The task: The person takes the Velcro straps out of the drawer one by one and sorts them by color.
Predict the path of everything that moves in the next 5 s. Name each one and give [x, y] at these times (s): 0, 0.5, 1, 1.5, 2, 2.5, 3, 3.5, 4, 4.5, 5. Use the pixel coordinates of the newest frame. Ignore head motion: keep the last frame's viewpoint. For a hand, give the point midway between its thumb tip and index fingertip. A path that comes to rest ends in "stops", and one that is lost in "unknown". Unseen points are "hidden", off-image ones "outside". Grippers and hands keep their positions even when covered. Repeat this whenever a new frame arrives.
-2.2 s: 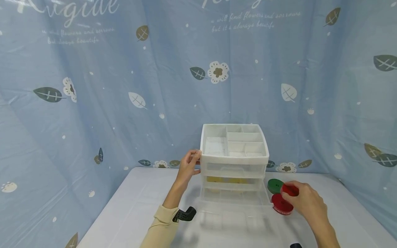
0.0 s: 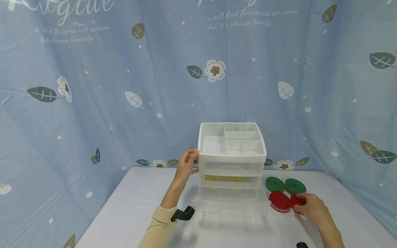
right hand: [297, 206] [297, 206] [294, 199] [282, 185] [259, 193] [230, 220] [231, 214] [231, 211] [232, 210] [232, 211] [233, 206]

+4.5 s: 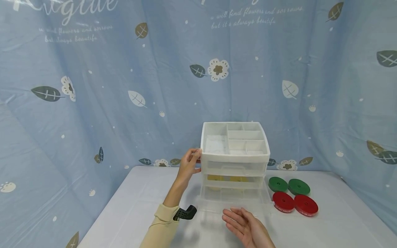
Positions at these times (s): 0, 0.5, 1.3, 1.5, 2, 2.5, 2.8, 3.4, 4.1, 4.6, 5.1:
clear plastic middle drawer: [236, 200] [236, 197] [235, 188] [234, 186] [234, 183] stops
right hand: [235, 210] [236, 206] [234, 193] [234, 190] [232, 185] [231, 183] [229, 184] [230, 196] [235, 194] stops

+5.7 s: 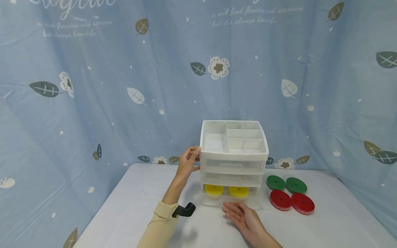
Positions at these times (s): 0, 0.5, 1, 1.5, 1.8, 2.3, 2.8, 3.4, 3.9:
clear plastic bottom drawer: [231, 196] [231, 203] [232, 207] stops
yellow Velcro strap roll: [238, 191] [238, 191] [238, 191] [238, 191] [238, 191] [238, 191] [237, 203] stops
right hand: [234, 205] [235, 217] [236, 226] [236, 226] [231, 229] [231, 217] [234, 209] stops

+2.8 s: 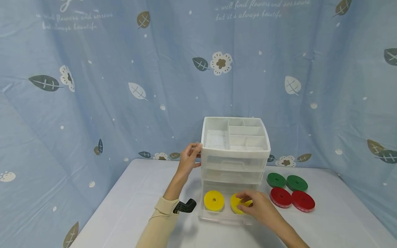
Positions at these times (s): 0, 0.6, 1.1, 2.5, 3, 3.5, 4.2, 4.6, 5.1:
yellow Velcro strap roll: [240, 203] [240, 201] [240, 201] [240, 197] [247, 196] [274, 198] [289, 216] stops
right hand: [235, 206] [233, 206] [233, 206] [234, 199] [241, 197] [266, 199] [281, 219] [279, 222] [280, 223]

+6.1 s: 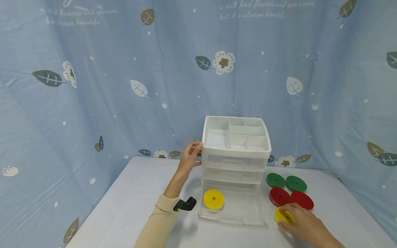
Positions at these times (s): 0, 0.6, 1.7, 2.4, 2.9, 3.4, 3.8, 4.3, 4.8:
right hand: [279, 224] [264, 212] [218, 202] [208, 201] [207, 205] [206, 204] [207, 203] [208, 202] [211, 201]

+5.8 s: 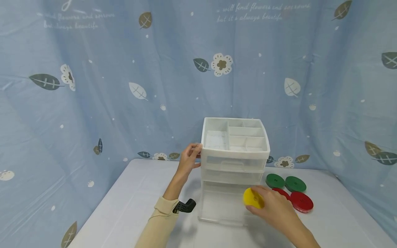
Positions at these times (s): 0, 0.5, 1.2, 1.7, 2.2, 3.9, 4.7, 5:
yellow Velcro strap roll: [253, 198] [278, 205] [310, 219] [315, 225] [312, 224] [309, 221] [314, 224] [314, 224]
right hand: [248, 202] [272, 208] [306, 226] [311, 231] [308, 230] [297, 227] [236, 234] [230, 225]

